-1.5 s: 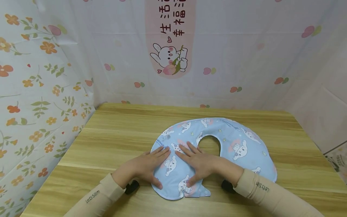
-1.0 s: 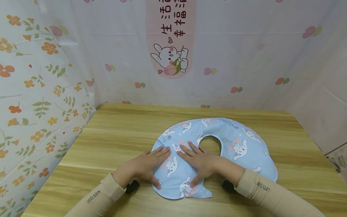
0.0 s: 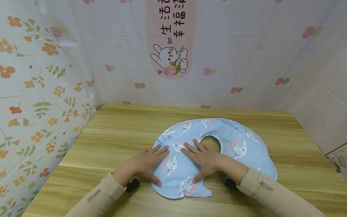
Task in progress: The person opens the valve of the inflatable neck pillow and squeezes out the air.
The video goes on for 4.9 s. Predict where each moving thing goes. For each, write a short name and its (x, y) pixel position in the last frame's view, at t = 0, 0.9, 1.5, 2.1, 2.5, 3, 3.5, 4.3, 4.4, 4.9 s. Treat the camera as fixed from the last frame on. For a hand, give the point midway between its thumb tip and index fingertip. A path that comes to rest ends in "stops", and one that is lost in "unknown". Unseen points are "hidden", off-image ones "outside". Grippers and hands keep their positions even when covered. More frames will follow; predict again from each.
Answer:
left hand: (168, 168) (170, 160) (167, 160) (164, 157) (161, 155) (159, 154) (157, 153) (161, 150) (163, 149) (165, 152)

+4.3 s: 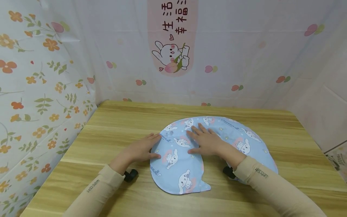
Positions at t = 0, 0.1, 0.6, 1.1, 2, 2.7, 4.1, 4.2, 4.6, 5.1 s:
right hand: (189, 142) (186, 142) (179, 145) (180, 139) unknown

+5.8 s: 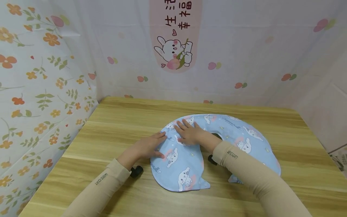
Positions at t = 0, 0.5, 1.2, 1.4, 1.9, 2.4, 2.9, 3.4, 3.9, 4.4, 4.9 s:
right hand: (177, 133) (180, 152) (173, 169) (173, 168) (172, 162) (171, 158) (172, 153) (173, 147) (173, 142) (174, 137) (174, 133)

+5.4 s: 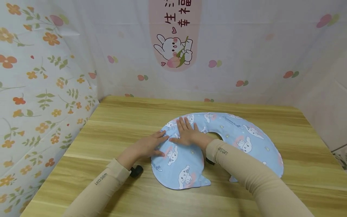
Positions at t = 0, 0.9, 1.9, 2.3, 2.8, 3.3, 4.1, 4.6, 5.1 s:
left hand: (169, 147) (168, 147) (166, 149) (176, 162) (177, 165) (176, 164) (171, 158) (181, 168) (176, 163)
right hand: (175, 129) (177, 123) (183, 123) (185, 142) (185, 151) (185, 151) (186, 151) (182, 163) (183, 163)

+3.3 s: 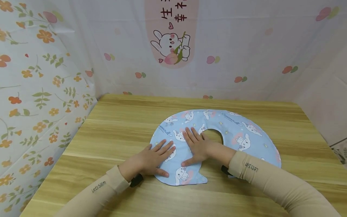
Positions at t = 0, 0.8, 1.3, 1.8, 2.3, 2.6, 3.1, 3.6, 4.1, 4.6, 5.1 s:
left hand: (175, 162) (170, 155) (179, 165) (175, 161) (172, 160) (170, 156) (169, 152) stops
right hand: (184, 148) (184, 149) (181, 160) (181, 160) (182, 154) (182, 151) (183, 146) (182, 140) (181, 138) (180, 135) (180, 134)

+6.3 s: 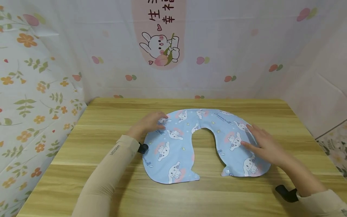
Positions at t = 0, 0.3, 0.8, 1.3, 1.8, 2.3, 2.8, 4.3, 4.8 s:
right hand: (245, 134) (244, 140) (236, 140) (233, 138) (229, 139) (225, 140) (227, 139) (210, 126) (211, 125)

